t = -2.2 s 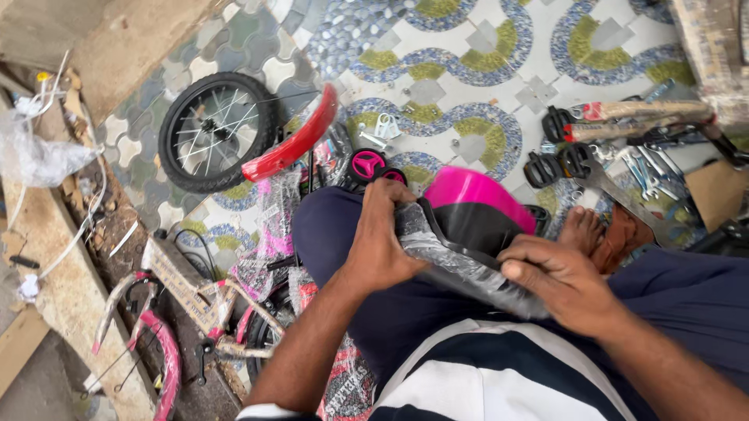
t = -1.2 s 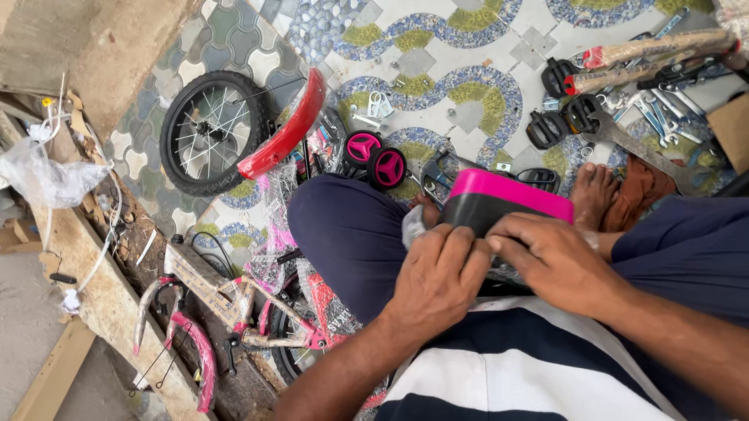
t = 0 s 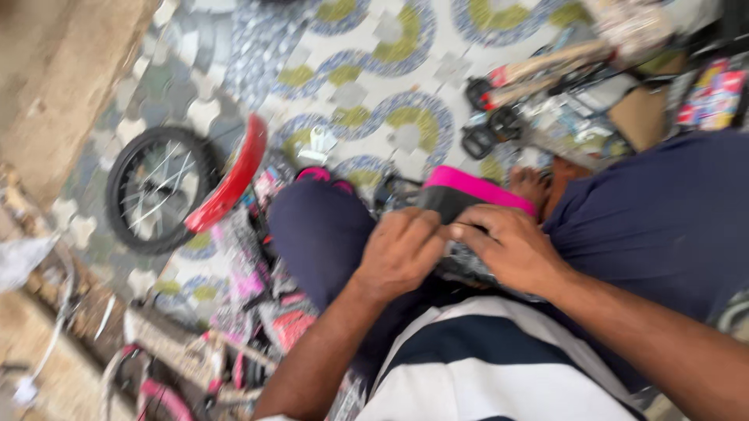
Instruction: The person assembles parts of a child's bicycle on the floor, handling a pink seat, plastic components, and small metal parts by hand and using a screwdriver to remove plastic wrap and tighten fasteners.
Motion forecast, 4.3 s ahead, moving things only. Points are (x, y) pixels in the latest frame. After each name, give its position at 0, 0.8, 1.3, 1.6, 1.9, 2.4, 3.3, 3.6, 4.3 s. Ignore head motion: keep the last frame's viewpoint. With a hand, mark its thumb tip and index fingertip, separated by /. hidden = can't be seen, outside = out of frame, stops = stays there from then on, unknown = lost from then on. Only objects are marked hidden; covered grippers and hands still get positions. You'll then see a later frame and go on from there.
pink and black basket: (474, 196) (386, 115) (352, 160) (341, 185) (326, 215) (340, 239) (409, 336) (397, 374) (387, 399)
black basket in clear plastic wrap: (466, 264) (406, 182) (374, 214) (397, 253) (414, 265) (442, 271) (475, 301) (421, 235) (424, 226)
teal-handled screwdriver: hidden hidden hidden (497, 150) (491, 145) (460, 123) (232, 243) (168, 407) outside
left hand: (444, 247)/(449, 231) (361, 159)/(368, 139) (312, 191)/(314, 183) (341, 218)/(339, 208) (361, 226)/(362, 211) (377, 224)/(379, 207) (406, 210)/(412, 188) (405, 224)/(411, 188) (392, 212)/(388, 193)
right hand: (456, 231)/(459, 229) (473, 238)/(472, 237) (477, 231)/(468, 217) (510, 158)/(501, 133) (489, 102)/(486, 70) outside (273, 290)/(268, 159) (172, 407)/(169, 325) outside/(193, 387)

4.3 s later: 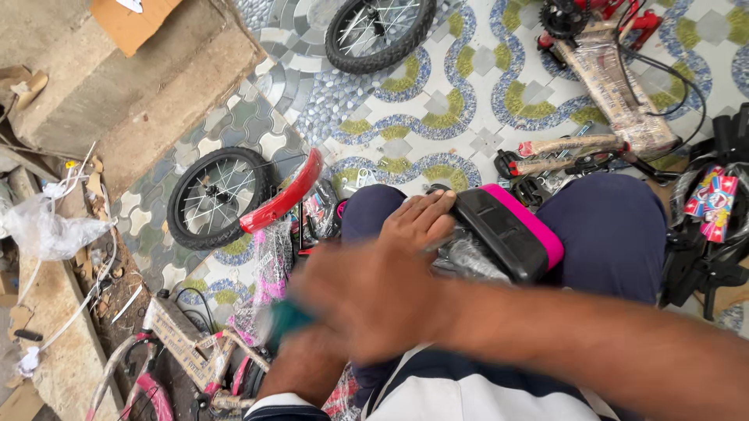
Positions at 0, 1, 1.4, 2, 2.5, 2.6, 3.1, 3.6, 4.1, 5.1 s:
pink and black basket: (508, 232) (487, 141) (447, 190) (450, 201) stops
black basket in clear plastic wrap: (470, 255) (418, 216) (391, 158) (427, 178) (407, 154) (408, 154) (454, 159) (498, 134) (444, 179) (436, 196)
teal-handled screwdriver: (287, 322) (540, 145) (506, 220) (523, 259) stops
left hand: (445, 238)/(446, 220) (355, 215)/(353, 190) (371, 185)/(362, 174) (388, 190)/(372, 182) (377, 184)/(366, 188) (375, 180)/(369, 182) (398, 202)/(357, 176) (458, 251)/(460, 247) (434, 240)/(400, 209) (437, 244)/(441, 223)
right hand: (284, 341)/(298, 283) (516, 164)/(521, 160) (485, 203)/(487, 204) (502, 189)/(503, 181) (517, 199)/(519, 194) (513, 210)/(524, 199) (502, 192)/(500, 192) (516, 192)/(512, 194) (472, 221)/(478, 221) (469, 271)/(471, 236)

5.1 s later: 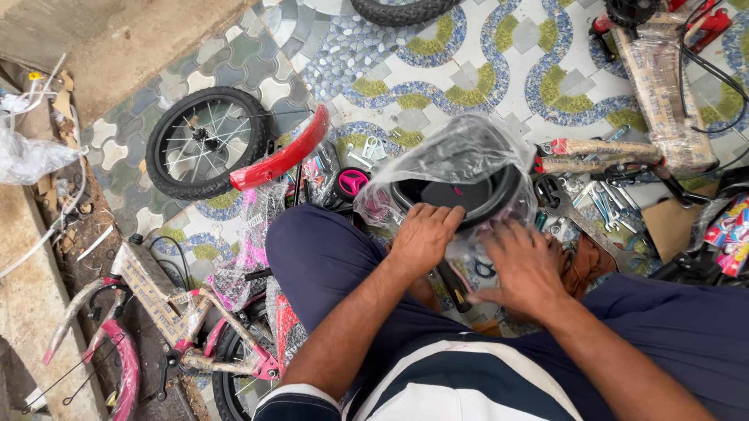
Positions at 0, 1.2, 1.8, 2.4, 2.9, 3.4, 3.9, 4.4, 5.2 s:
black basket in clear plastic wrap: (456, 181) (466, 185) (425, 236) (430, 244) (460, 247) (453, 245) (439, 216) (440, 234) (448, 206)
left hand: (452, 234)/(458, 212) (414, 203)/(397, 203) (389, 218)/(372, 169) (406, 210)/(405, 204) (427, 225)/(429, 213) (378, 217)/(384, 207) (374, 155)/(374, 151) (419, 178)/(417, 170) (432, 187)/(433, 182)
right hand: (483, 266)/(490, 228) (490, 245)/(489, 220) (456, 294)/(442, 274) (451, 286)/(436, 272) (473, 265)/(473, 238) (508, 216)/(511, 206) (490, 204)/(486, 194) (475, 214)/(479, 206) (467, 206)/(462, 196)

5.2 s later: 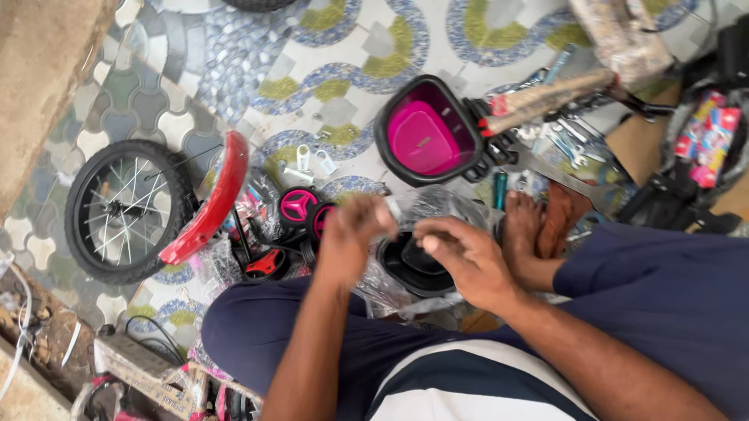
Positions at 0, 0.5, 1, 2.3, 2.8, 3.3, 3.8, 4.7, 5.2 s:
black basket in clear plastic wrap: (421, 251) (421, 251) (421, 251) (417, 259) (420, 260) (425, 267) (429, 264) (426, 266) (394, 291)
small metal bolt with washer: (387, 210) (406, 278) (406, 301) (433, 234) (426, 249) hidden hidden hidden hidden
left hand: (385, 217)/(385, 207) (398, 282)/(402, 278) (397, 303)/(402, 300) (406, 236)/(385, 180) (416, 231)/(395, 196) (410, 236)/(407, 214) (413, 237)/(411, 217) (426, 235)/(416, 215) (399, 255)/(405, 236)
right hand: (426, 244)/(419, 228) (415, 270)/(404, 268) (413, 301)/(400, 290) (439, 235)/(434, 228) (423, 250)/(421, 243) (424, 233)/(420, 226) (426, 232)/(426, 227) (432, 227)/(434, 223) (419, 248)/(420, 231)

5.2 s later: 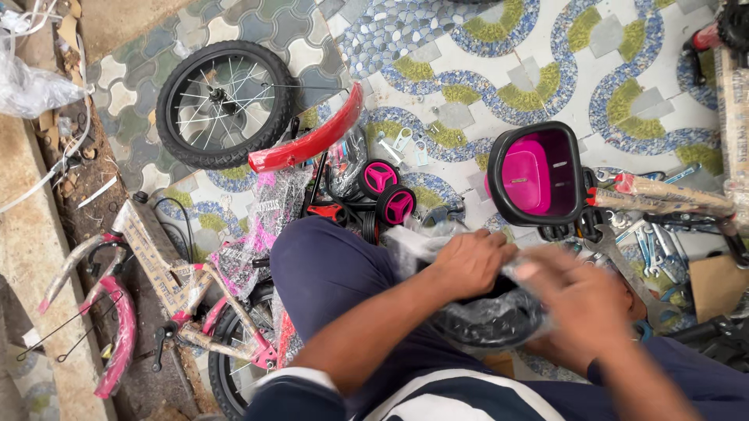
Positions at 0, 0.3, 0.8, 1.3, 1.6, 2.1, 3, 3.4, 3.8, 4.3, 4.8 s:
black basket in clear plastic wrap: (480, 298) (492, 283) (447, 236) (500, 262) (497, 304) (496, 311) (487, 289) (487, 288) (505, 311) (494, 301) (492, 300)
flat silver metal bracket: (420, 153) (420, 153) (425, 172) (559, 212) (532, 315) (531, 317) (505, 326) (503, 318) (502, 328) stops
left hand: (496, 268)/(509, 253) (459, 295)/(476, 274) (478, 284)/(482, 272) (508, 309)/(509, 307) (510, 352)/(516, 349) (504, 360)/(515, 356) (509, 351)/(507, 367) (513, 359)/(513, 361) (510, 357)/(504, 361) stops
right hand: (529, 271)/(531, 256) (484, 171)/(489, 157) (437, 182)/(433, 177) (554, 215)/(543, 213) (557, 329)/(542, 309) (560, 337)/(561, 311) (522, 323)/(533, 324) (521, 326)/(529, 324) (595, 341)/(584, 313) (528, 357)/(530, 340) (522, 357)/(521, 342)

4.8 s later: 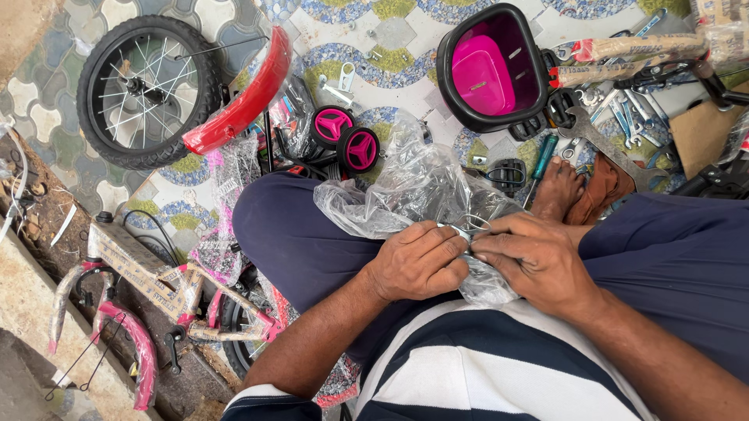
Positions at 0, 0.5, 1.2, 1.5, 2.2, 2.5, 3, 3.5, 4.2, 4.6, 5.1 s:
left hand: (466, 260)/(457, 262) (459, 264)/(454, 263) (463, 263)/(454, 263) (463, 265)/(455, 264) (465, 265)/(457, 264) (466, 264)/(457, 264) (467, 262)/(458, 263) (463, 264)/(455, 263) (455, 269)/(458, 269) (460, 264)/(462, 274) (463, 265)/(465, 277)

